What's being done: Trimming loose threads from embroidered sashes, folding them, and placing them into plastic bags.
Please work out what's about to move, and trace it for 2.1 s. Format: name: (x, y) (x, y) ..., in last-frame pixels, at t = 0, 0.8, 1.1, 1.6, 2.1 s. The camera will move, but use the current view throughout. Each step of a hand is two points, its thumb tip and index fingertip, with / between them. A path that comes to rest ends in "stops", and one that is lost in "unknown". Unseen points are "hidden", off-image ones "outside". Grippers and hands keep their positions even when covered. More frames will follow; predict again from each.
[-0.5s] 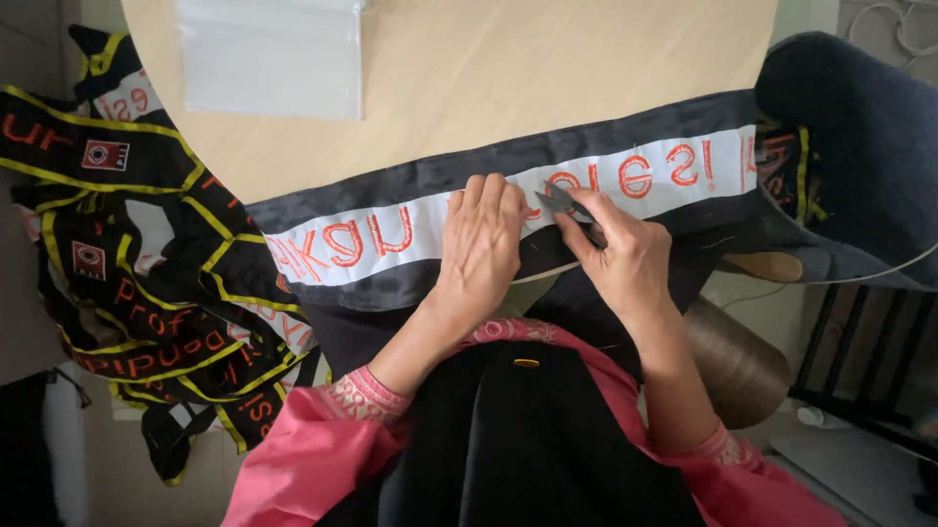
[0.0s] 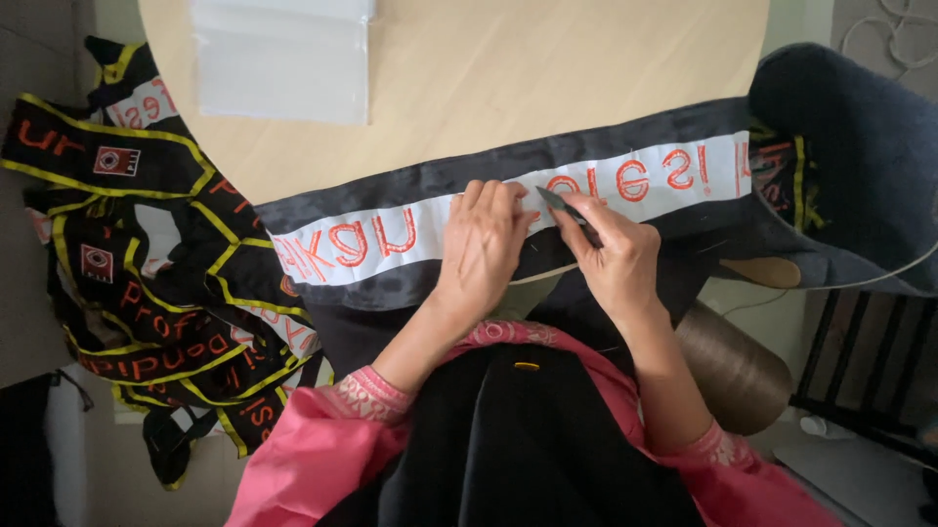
left hand: (531, 217)/(522, 204) (518, 211)/(509, 207) (536, 206)/(523, 211) (513, 195)/(512, 181) (489, 190)/(482, 173)

